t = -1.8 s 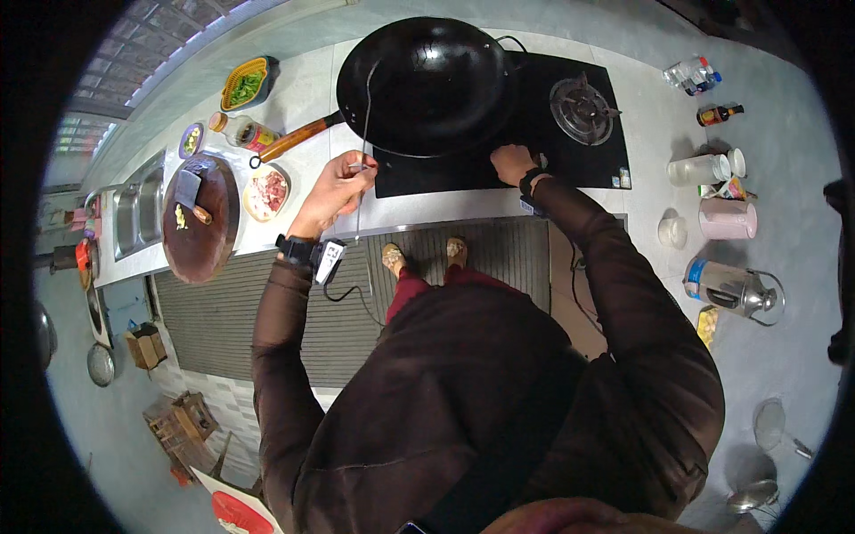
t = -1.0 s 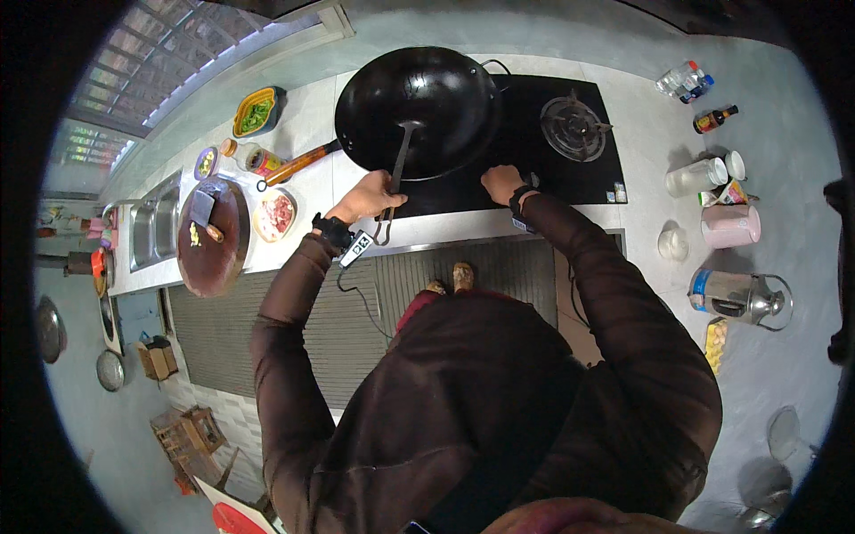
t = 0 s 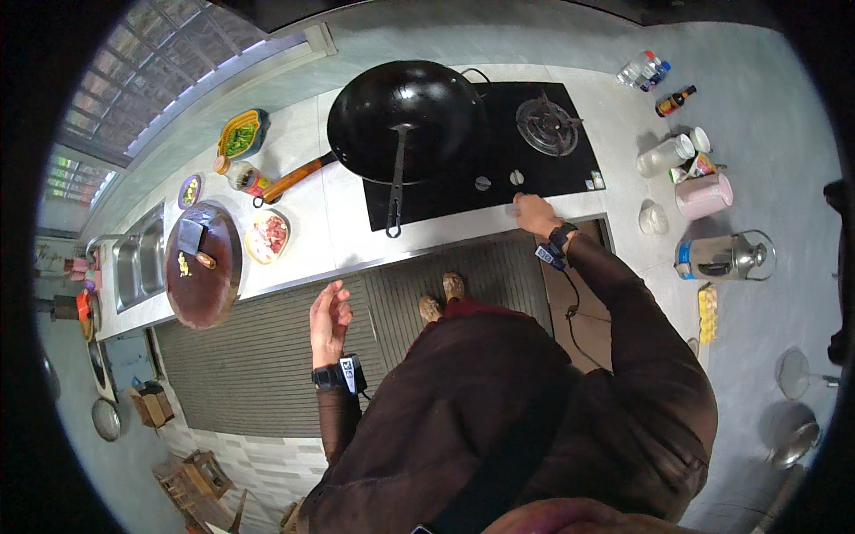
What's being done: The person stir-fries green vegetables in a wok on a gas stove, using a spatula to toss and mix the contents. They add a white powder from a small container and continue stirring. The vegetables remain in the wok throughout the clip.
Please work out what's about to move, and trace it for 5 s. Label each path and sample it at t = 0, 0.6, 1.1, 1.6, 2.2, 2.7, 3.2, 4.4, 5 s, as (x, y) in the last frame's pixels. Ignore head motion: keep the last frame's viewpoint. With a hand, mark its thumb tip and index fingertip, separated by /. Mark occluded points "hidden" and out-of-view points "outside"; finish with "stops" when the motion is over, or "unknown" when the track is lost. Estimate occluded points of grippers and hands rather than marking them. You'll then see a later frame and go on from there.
left hand: (329, 286)/(339, 284) (349, 286)/(356, 281) (399, 290)/(405, 283) (395, 292)/(400, 286) (407, 287)/(409, 279) (407, 342)/(409, 335) (391, 398)/(391, 390) (353, 413)/(354, 406) (235, 321)/(241, 313)
right hand: (515, 214)/(517, 203) (583, 145)/(590, 128) (645, 34)/(667, 16) (647, 18)/outside (652, 46)/(665, 24) (479, 175)/(478, 167) (480, 178)/(475, 171) (420, 263)/(422, 264) (325, 283)/(317, 282)

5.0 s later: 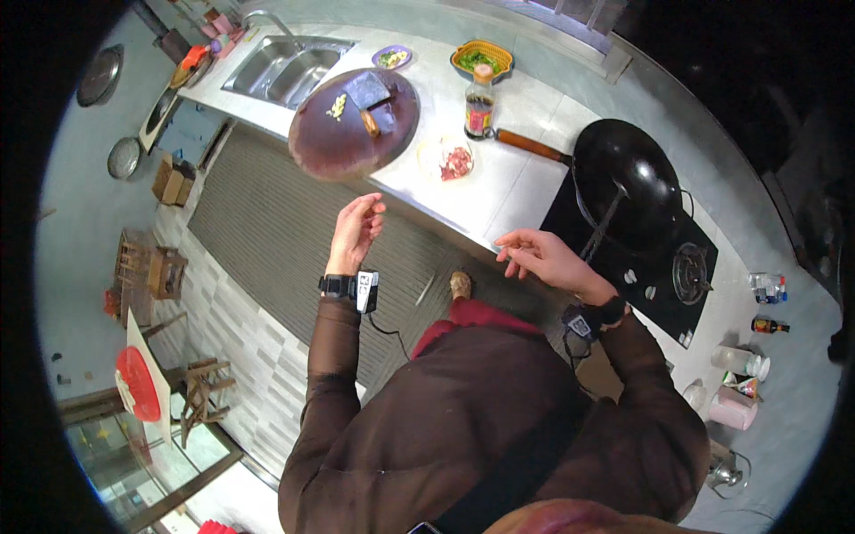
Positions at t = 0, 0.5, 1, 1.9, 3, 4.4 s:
sauce bottle with orange cap: (478, 107) (478, 107) (475, 104) (502, 58) (496, 44) (496, 44)
yellow colander basket: (481, 60) (481, 60) (481, 60) (449, 64) (442, 63) (465, 19)
teal plastic basin: (494, 73) (494, 73) (494, 73) (451, 77) (452, 65) (445, 70)
sliced green vegetables: (478, 61) (478, 61) (478, 61) (445, 69) (436, 66) (458, 25)
left hand: (367, 199)/(378, 197) (428, 86)/(434, 90) (467, 75)/(468, 83) (440, 85)/(443, 83) (424, 74)/(434, 63) (447, 97)/(445, 97)
right hand: (509, 254)/(497, 245) (479, 91)/(495, 65) (487, 95)/(502, 91) (515, 45)/(528, 48) (460, 81)/(462, 87) (497, 44)/(494, 46)

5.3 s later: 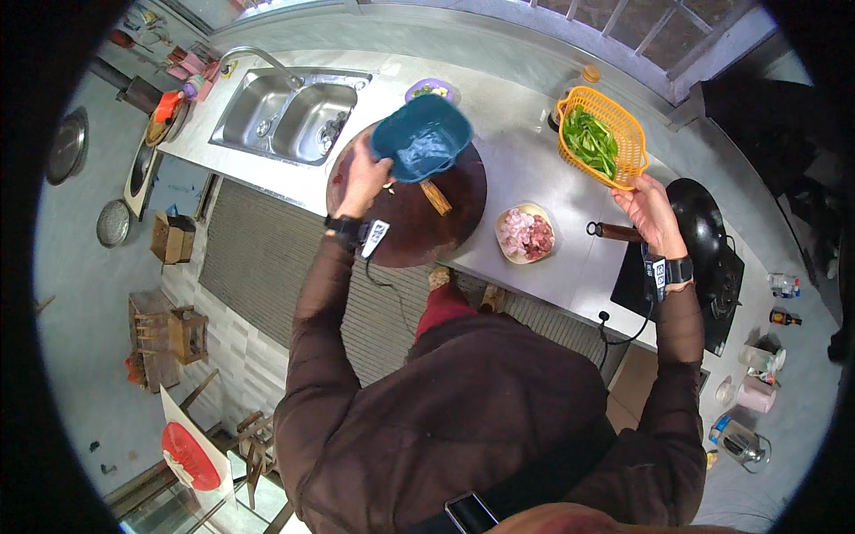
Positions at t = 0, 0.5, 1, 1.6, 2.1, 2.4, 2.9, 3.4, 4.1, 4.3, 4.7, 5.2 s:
metal spatula: (681, 283) (681, 283) (681, 283) (681, 283) (681, 283) (681, 283) (681, 283) (681, 283) (681, 283) (681, 283) (672, 286) (709, 289)
yellow colander basket: (601, 136) (547, 116) (540, 113) (542, 109) (559, 120) (586, 138) (691, 227) (721, 313) (675, 268) (658, 282) (654, 229) (658, 191)
teal plastic basin: (421, 138) (297, 123) (287, 113) (271, 117) (270, 127) (297, 97) (489, 106) (509, 128) (522, 132) stops
sliced green vegetables: (590, 140) (542, 120) (541, 119) (540, 115) (555, 125) (579, 143) (677, 224) (709, 308) (655, 265) (644, 284) (656, 245) (664, 211)
left hand: (387, 160)/(367, 138) (279, 150)/(276, 147) (297, 130)/(301, 133) (287, 124)/(302, 119) (289, 133)/(297, 125) (309, 122)/(317, 122) (461, 123)/(462, 126) (486, 148)/(476, 147) (622, 221)/(627, 235) (634, 271)/(634, 268) (629, 249)/(634, 238) (641, 215)/(641, 199)
right hand: (631, 176)/(621, 172) (580, 158)/(573, 153) (566, 152)/(561, 151) (567, 149)/(560, 144) (580, 161)/(575, 155) (606, 177)/(598, 170) (691, 268)/(683, 256) (715, 348)/(712, 340) (684, 308)/(674, 304) (676, 312)/(664, 309) (651, 314)/(677, 289) (700, 318)/(702, 318)

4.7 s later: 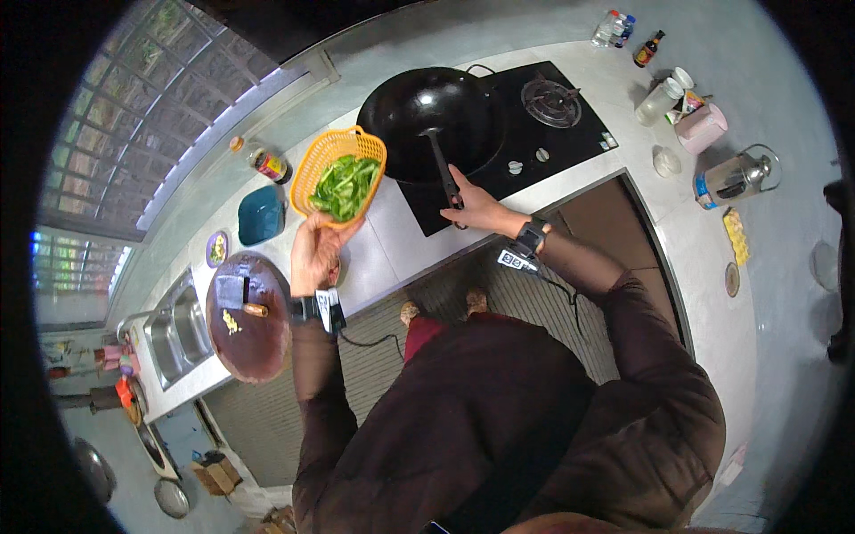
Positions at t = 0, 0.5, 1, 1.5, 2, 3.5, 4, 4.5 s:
metal spatula: (444, 171) (476, 129) (492, 140) (508, 135) (501, 133) (487, 145) (469, 140) hidden
yellow colander basket: (338, 176) (324, 148) (370, 115) (391, 88) (377, 101) (309, 278) (288, 350) (248, 436)
sliced green vegetables: (343, 186) (329, 157) (369, 114) (448, 138) (448, 138) (432, 142) (427, 129) (427, 129)
left hand: (329, 216)/(340, 198) (324, 181)/(330, 165) (362, 133)/(332, 110) (382, 124)/(357, 86) (375, 126)/(356, 106) (335, 306)/(322, 287) (318, 375)/(302, 357) (268, 455)/(262, 441)
right hand: (441, 215)/(450, 167) (497, 158)/(498, 155) (524, 177)/(515, 172) (544, 174)/(539, 169) (541, 173)/(533, 166) (525, 169)/(509, 150) (487, 166)/(479, 147) (307, 263)/(289, 247)

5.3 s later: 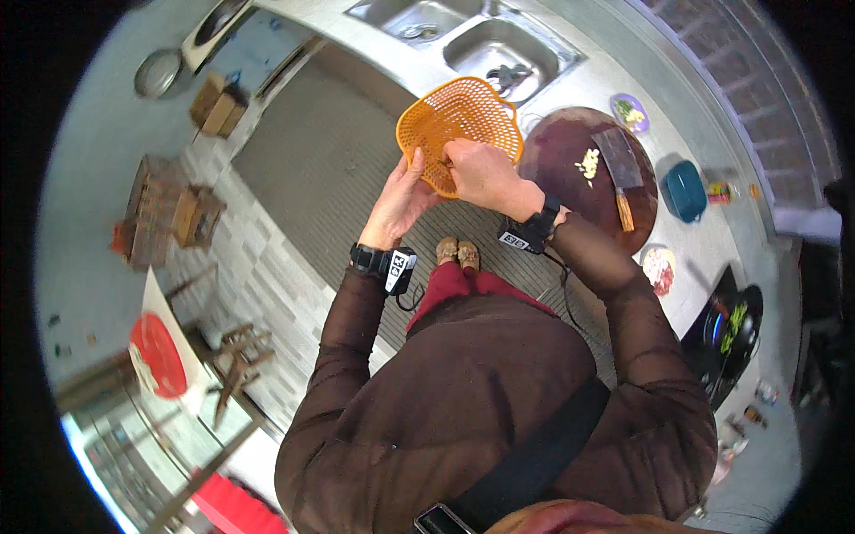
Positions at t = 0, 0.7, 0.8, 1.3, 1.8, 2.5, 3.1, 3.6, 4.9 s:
yellow colander basket: (458, 133) (488, 84) (484, 80) (476, 56) (489, 26) (559, 27) (553, 35) (591, 36) (687, 195)
left hand: (415, 150)/(434, 141) (460, 81)/(464, 92) (461, 79)/(460, 88) (460, 69)/(460, 63) (459, 40)/(463, 13) (435, 62)/(427, 36) (433, 59)/(427, 33) (469, 73)/(474, 45) (552, 171)/(564, 141)
right hand: (454, 169)/(455, 161) (745, 336)/(749, 333) (750, 346)/(754, 346) (769, 280)/(765, 270) (533, 23)/(514, 32) (569, 53)/(569, 50) (575, 56)/(566, 53) (590, 73)/(593, 67) (664, 261)/(664, 255)

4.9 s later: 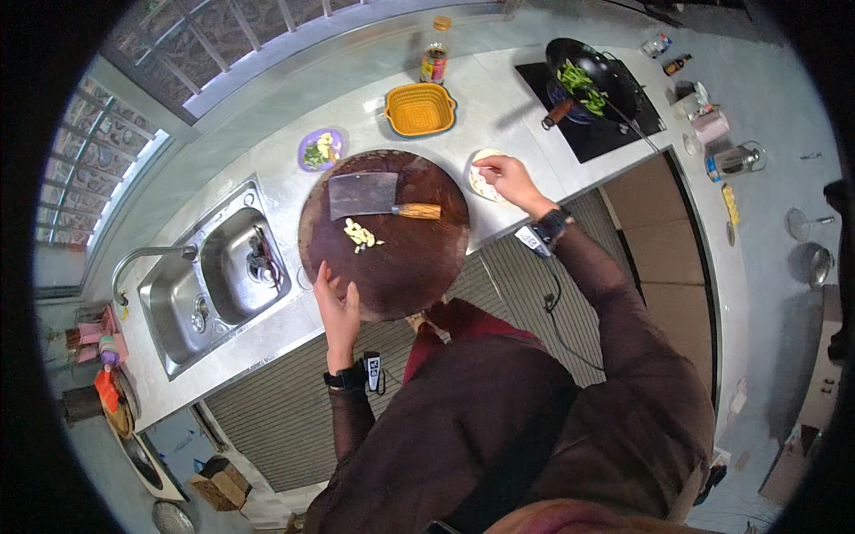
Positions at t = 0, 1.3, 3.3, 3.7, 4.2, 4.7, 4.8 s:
metal spatula: (628, 123) (642, 95) (622, 75) (630, 110) (635, 114) (631, 109) (634, 103)
left hand: (352, 287)/(325, 263) (523, 194)/(508, 183) (532, 139)/(512, 131) stops
right hand: (482, 173)/(476, 168) (657, 107)/(651, 103) (628, 81)/(620, 82) (635, 123)/(628, 120) (641, 126)/(631, 121) (635, 121)/(627, 118) (638, 112)/(628, 108)

